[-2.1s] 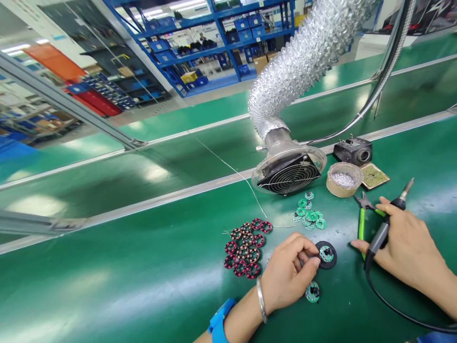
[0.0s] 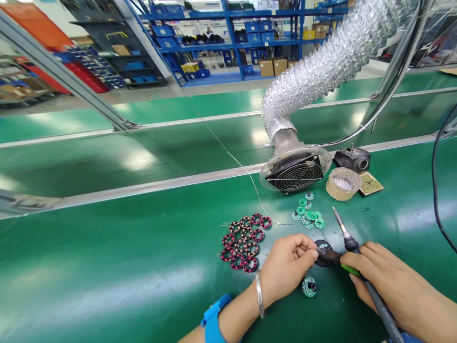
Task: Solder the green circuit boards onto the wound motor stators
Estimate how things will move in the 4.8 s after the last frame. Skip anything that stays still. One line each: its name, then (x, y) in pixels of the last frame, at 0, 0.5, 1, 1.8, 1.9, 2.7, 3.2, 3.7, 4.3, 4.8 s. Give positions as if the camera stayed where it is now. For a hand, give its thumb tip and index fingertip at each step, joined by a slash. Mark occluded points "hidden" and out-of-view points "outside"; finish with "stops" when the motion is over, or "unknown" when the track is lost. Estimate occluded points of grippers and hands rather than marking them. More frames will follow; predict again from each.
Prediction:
soldering iron: (361, 267) (393, 228) (383, 272) (371, 281) (370, 281) (361, 245) (344, 250) (346, 262) (384, 267) (381, 266)
green-handled cutting pliers: (346, 265) (374, 216) (379, 218) stops
right hand: (356, 271)/(338, 267) (381, 223)/(372, 213) (377, 271)/(360, 258) (368, 275)/(352, 276) (369, 276)/(353, 276) (345, 247)/(332, 235) (331, 248)/(317, 239) (336, 256)/(320, 253) (368, 268)/(354, 260) (365, 267)/(352, 262)

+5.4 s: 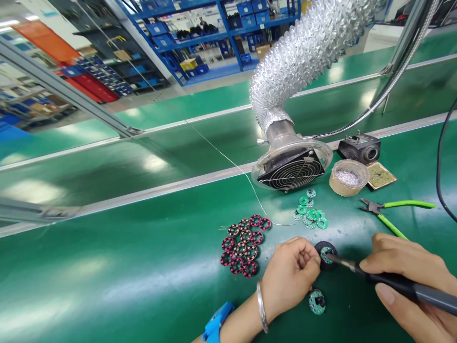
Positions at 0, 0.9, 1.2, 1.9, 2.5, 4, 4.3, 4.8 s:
soldering iron: (396, 284) (399, 284) (400, 271) (351, 257) (357, 270) (389, 282) (389, 282) (388, 269)
left hand: (315, 262)/(318, 266) (314, 261)/(317, 267) (315, 263)/(317, 265) (325, 267)/(322, 254) (321, 263)/(319, 269) (313, 268)/(319, 272) stops
right hand: (382, 278)/(363, 275) (384, 280)/(368, 281) (384, 269)/(366, 253) (335, 256)/(320, 248) (340, 264)/(323, 262) (374, 280)/(359, 282) (376, 278)/(361, 282) (371, 268)/(351, 255)

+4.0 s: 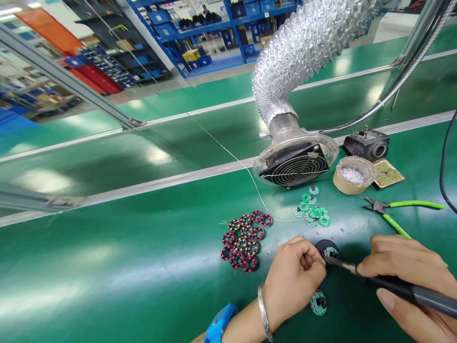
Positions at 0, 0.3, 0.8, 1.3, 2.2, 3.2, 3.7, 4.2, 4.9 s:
soldering iron: (396, 287) (397, 287) (395, 273) (364, 263) (367, 262) (354, 256) (351, 254) (348, 253) (356, 256)
stator with green circuit board: (331, 254) (331, 254) (331, 255) (338, 263) (338, 262) (304, 309) (226, 143) (208, 141) (208, 141)
stator with green circuit board: (319, 304) (319, 304) (319, 304) (319, 304) (319, 304) (296, 308) (221, 147) (199, 145) (199, 145)
red and black wound stator: hidden hidden hidden hidden hidden (266, 223) (266, 223) (265, 222) (323, 252)
left hand: (314, 266)/(320, 271) (314, 267)/(320, 273) (315, 266)/(320, 271) (324, 265)/(325, 260) (329, 267)/(333, 267) (308, 311)/(296, 281) (236, 145)/(230, 145) (269, 234)/(269, 220) (316, 261)/(327, 246)
right hand: (379, 283)/(363, 285) (383, 282)/(366, 285) (376, 270)/(356, 257) (343, 261)/(331, 256) (345, 259)/(329, 250) (348, 257)/(328, 247) unknown

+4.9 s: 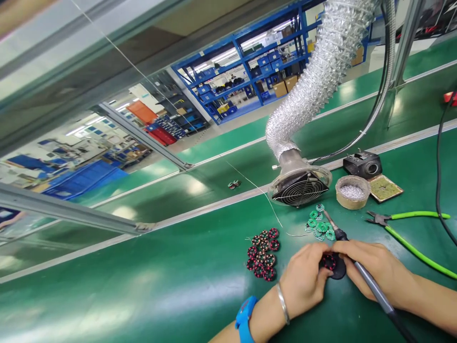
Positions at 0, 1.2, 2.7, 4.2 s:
soldering iron: (357, 264) (364, 251) (354, 267) (368, 241)
left hand: (325, 271)/(331, 255) (334, 271)/(332, 258) (324, 251)/(324, 261) (312, 274)/(321, 258)
right hand: (351, 260)/(331, 254) (343, 252)/(338, 249) (335, 261)/(328, 264) (354, 236)/(342, 233)

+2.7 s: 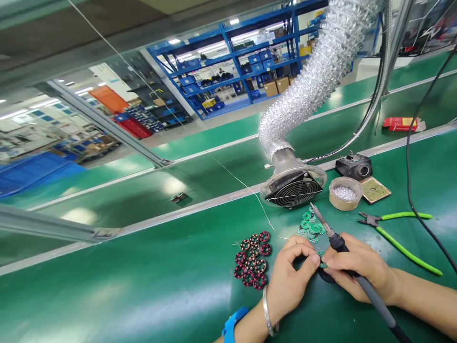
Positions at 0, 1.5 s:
soldering iron: (353, 271) (365, 243)
left hand: (321, 254)/(320, 265) (307, 279)/(316, 262)
right hand: (333, 265)/(327, 269) (350, 238)/(339, 235)

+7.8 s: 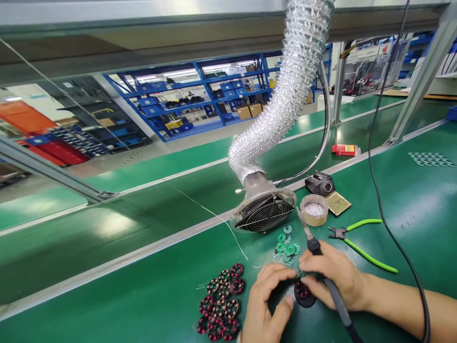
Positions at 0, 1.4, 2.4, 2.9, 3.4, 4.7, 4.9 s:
soldering iron: (325, 274) (312, 285) (315, 279) (316, 279) (320, 295) (343, 307) (339, 291)
green ring circuit board: (301, 273) (302, 291) (303, 287) (303, 288) (298, 281) (304, 284) (304, 285)
left hand: (292, 294)/(299, 277) (296, 296)/(297, 296) (298, 296)/(300, 299) stops
right hand: (312, 272)/(304, 267) (309, 287)/(288, 291) (312, 285)/(289, 287) (309, 287)/(289, 284) (315, 297)/(294, 299) (336, 306)/(318, 305) (333, 291)/(315, 287)

